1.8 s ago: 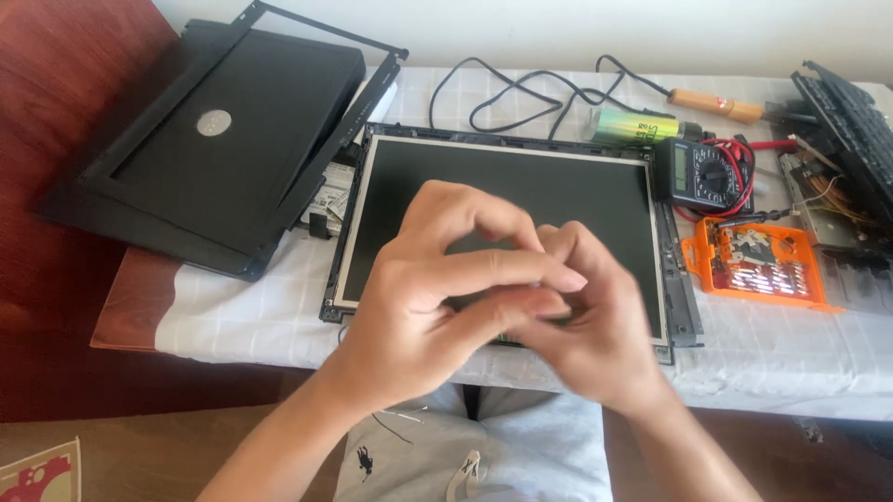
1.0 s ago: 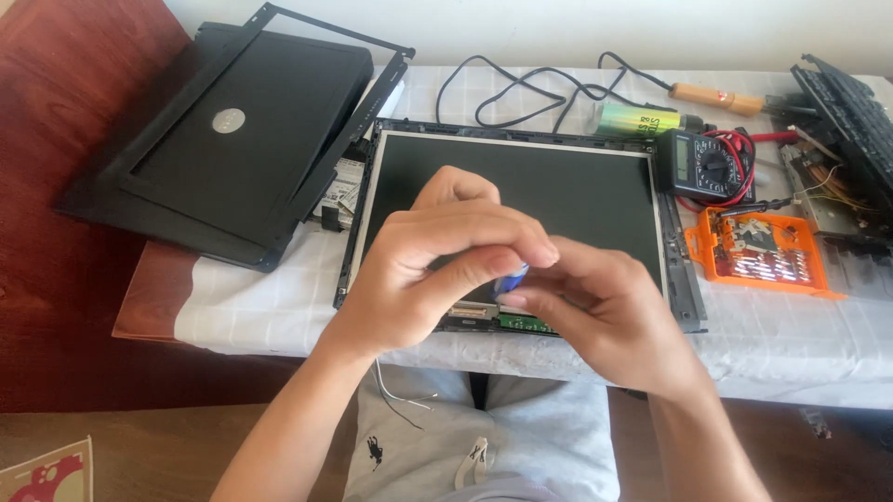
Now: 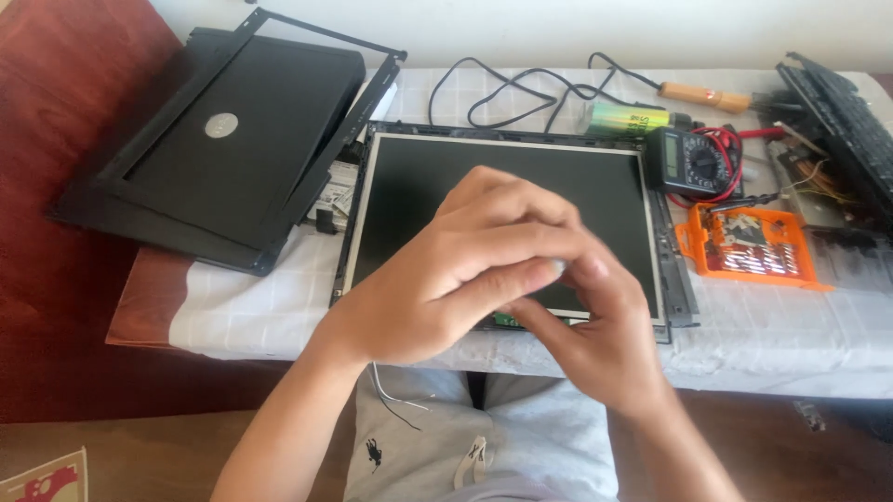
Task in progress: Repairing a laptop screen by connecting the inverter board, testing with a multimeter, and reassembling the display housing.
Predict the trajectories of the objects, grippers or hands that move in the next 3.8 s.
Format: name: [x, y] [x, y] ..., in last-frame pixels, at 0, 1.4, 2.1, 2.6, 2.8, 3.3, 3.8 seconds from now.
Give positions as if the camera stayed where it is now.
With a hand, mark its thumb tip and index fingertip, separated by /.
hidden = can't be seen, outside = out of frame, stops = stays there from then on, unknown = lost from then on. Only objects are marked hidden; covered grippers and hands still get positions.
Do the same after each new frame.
blue and grey screwdriver: [553, 269] [512, 263] [530, 272] [523, 257] [506, 245] [402, 206] [403, 224]
left hand: [550, 266]/[598, 259] [537, 274]/[552, 238] [522, 263]/[574, 224] [546, 272]/[555, 230] [532, 258]/[535, 211] [359, 170]/[350, 146] [354, 189]/[346, 172]
right hand: [503, 294]/[519, 236] [492, 292]/[489, 252] [507, 300]/[506, 253] [513, 305]/[514, 292] [517, 312]/[507, 309] [516, 314]/[500, 318] [506, 316]/[500, 317]

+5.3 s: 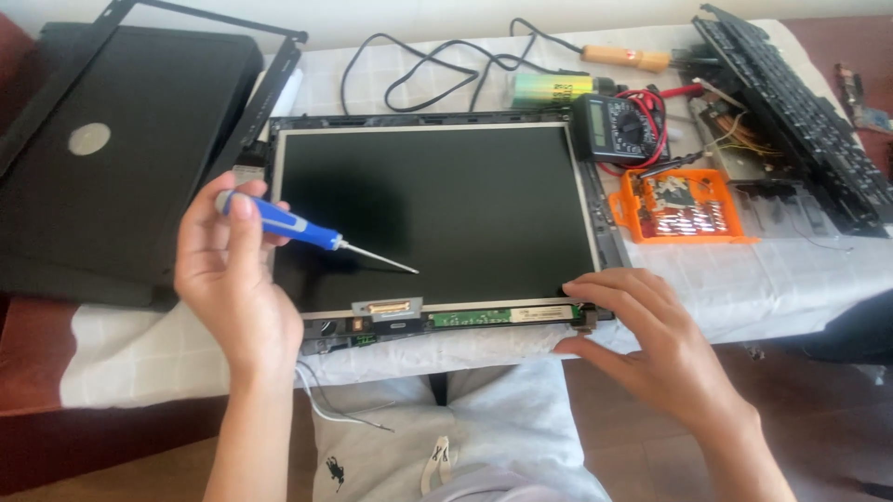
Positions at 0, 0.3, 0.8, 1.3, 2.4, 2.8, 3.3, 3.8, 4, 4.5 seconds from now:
blue and grey screwdriver: [310, 233] [314, 230] [315, 232] [314, 232] [315, 235] [317, 234] [326, 237] [373, 214] [378, 209] [378, 204]
left hand: [243, 203]/[235, 182] [247, 197]/[240, 178] [251, 198]/[242, 178] [248, 201]/[237, 179] [252, 203]/[245, 181] [253, 202]/[246, 180] [265, 200]/[258, 182] [332, 210]/[322, 200] [340, 216]/[329, 198] [360, 232]/[346, 211]
right hand: [561, 348]/[567, 290] [562, 348]/[583, 315] [529, 354]/[557, 311] [485, 348]/[503, 324] [441, 321]/[439, 322] [440, 320]/[437, 318] [446, 323]/[433, 322] [498, 332]/[495, 312] [629, 265]/[630, 243] [679, 176]/[683, 172]

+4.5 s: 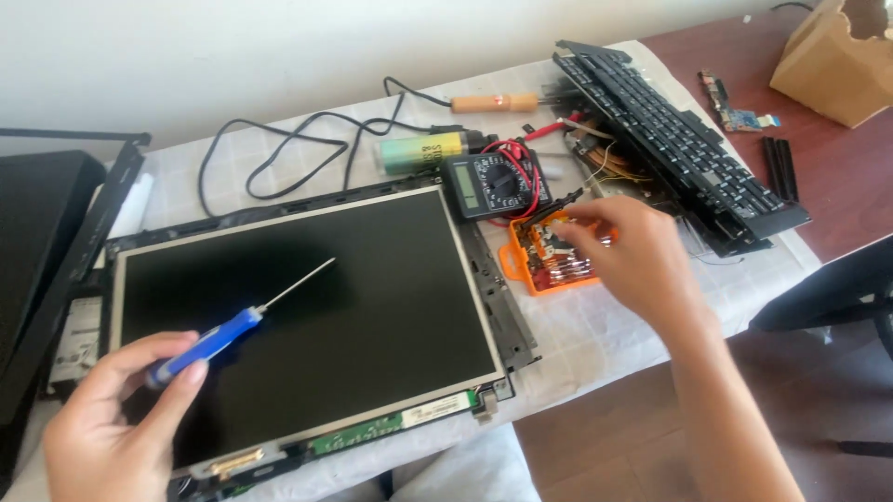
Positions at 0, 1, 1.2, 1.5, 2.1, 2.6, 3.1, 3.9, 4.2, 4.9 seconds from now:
left hand: [212, 369]/[194, 346] [209, 370]/[197, 351] [209, 370]/[196, 346] [212, 368]/[195, 342] [181, 367]/[183, 350] [178, 365]/[184, 348] [197, 360]/[194, 341] [210, 360]/[196, 342] stops
right hand: [559, 227]/[566, 219] [587, 218]/[583, 212] [590, 220]/[585, 214] [555, 248]/[545, 239] [493, 308]/[477, 292] [312, 479]/[291, 429] [573, 265]/[567, 241] [578, 256]/[573, 242] [595, 248]/[582, 231] [557, 250]/[545, 231]

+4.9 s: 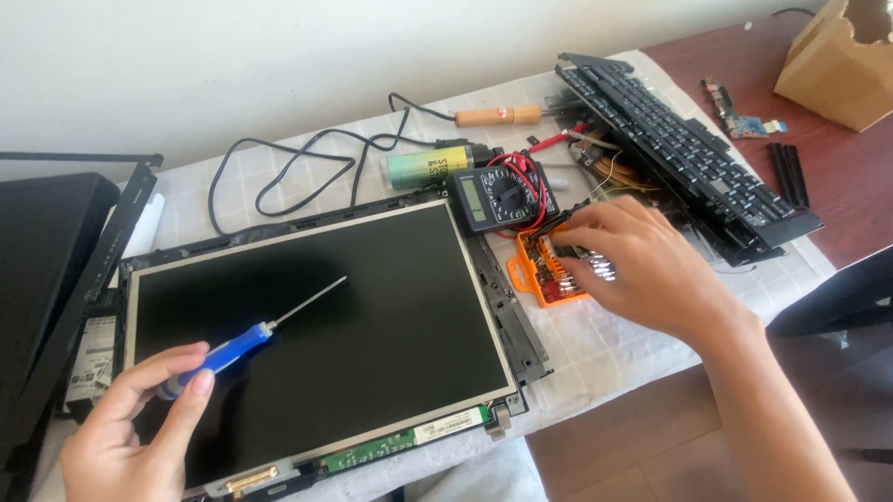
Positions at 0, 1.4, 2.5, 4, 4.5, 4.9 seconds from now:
small metal bracket: hidden [570, 259] [467, 295] [309, 369] stops
left hand: [218, 377]/[210, 358] [209, 382]/[206, 362] [188, 380]/[186, 362] [302, 391]/[297, 379] [303, 402]/[298, 386] [295, 388]/[296, 380]
right hand: [565, 263]/[552, 244] [563, 243]/[574, 260] [479, 310]/[476, 277] [321, 396]/[321, 354] [328, 397]/[330, 344] [323, 401]/[322, 341]

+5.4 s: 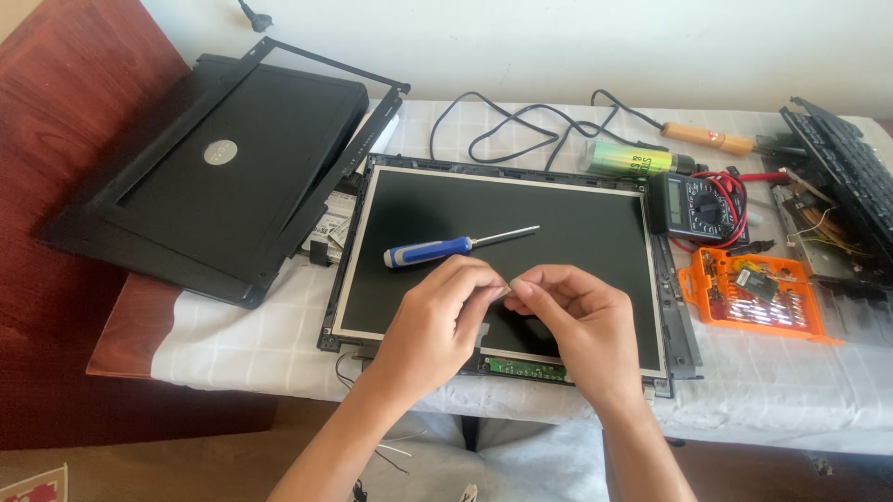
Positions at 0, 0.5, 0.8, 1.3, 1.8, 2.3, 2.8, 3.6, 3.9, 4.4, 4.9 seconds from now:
small metal bracket: [505, 290] [507, 295] [510, 293] [506, 295] [501, 295] [501, 287] [513, 280] [416, 344] stops
display ribbon cable with connector: [466, 336] [466, 336] [466, 336] [466, 336] [466, 336] [466, 336] [455, 366] [438, 415] [443, 408] stops
left hand: [495, 288]/[506, 288] [495, 289]/[500, 291] [502, 300]/[508, 291] [502, 306]/[505, 297] [492, 299]/[497, 294] [497, 294]/[503, 276] [488, 287]/[501, 282] [400, 349]/[408, 345] [397, 357]/[403, 346] [382, 345]/[399, 341] [391, 355]/[409, 349]
right hand: [516, 288]/[513, 284] [518, 283]/[515, 282] [519, 281]/[516, 281] [513, 287]/[513, 287] [516, 289]/[506, 290] [498, 303]/[502, 284] [512, 282]/[509, 277] [448, 375]/[441, 358] [429, 370]/[423, 352] [433, 354]/[425, 352] [433, 355]/[426, 352]

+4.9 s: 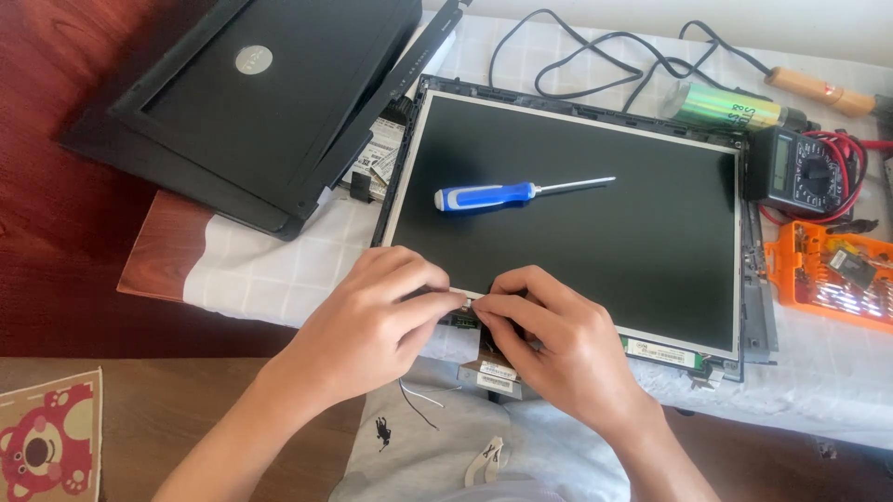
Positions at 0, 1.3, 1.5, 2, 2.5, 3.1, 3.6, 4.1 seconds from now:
left hand: [442, 306]/[463, 301] [439, 310]/[437, 321] [439, 306]/[446, 319] [433, 292]/[443, 305] [436, 293]/[442, 301] [458, 291]/[462, 296] [461, 288]/[468, 287] [454, 295]/[469, 295]

